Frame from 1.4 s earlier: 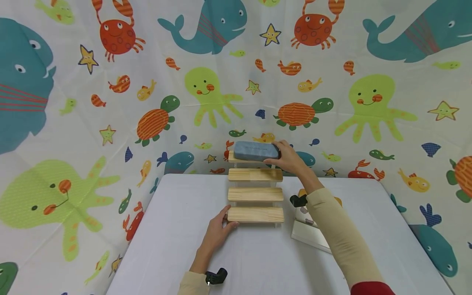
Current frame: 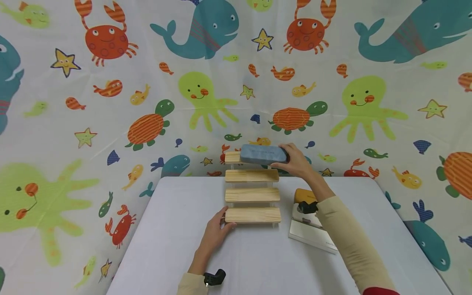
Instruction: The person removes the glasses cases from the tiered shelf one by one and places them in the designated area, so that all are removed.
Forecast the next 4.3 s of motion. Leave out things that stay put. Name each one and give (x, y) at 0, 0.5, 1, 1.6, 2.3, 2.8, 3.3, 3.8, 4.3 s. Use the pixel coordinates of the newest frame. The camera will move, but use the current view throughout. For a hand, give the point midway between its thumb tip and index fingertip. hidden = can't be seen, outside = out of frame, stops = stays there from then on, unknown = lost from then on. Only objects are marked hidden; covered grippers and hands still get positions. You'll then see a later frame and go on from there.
blue-gray glasses case: (263, 154) (267, 153) (272, 156) (276, 161) (279, 168) (282, 175) (287, 183) (292, 195) (297, 204)
right hand: (271, 156) (275, 155) (280, 158) (285, 165) (288, 172) (291, 179) (297, 188) (301, 200) (306, 209)

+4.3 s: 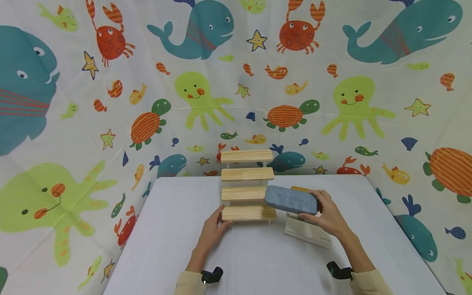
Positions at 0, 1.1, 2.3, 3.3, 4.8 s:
blue-gray glasses case: (291, 200) (298, 224) (302, 245) (307, 251) (307, 251)
right hand: (301, 205) (307, 229) (310, 251) (315, 258) (316, 258)

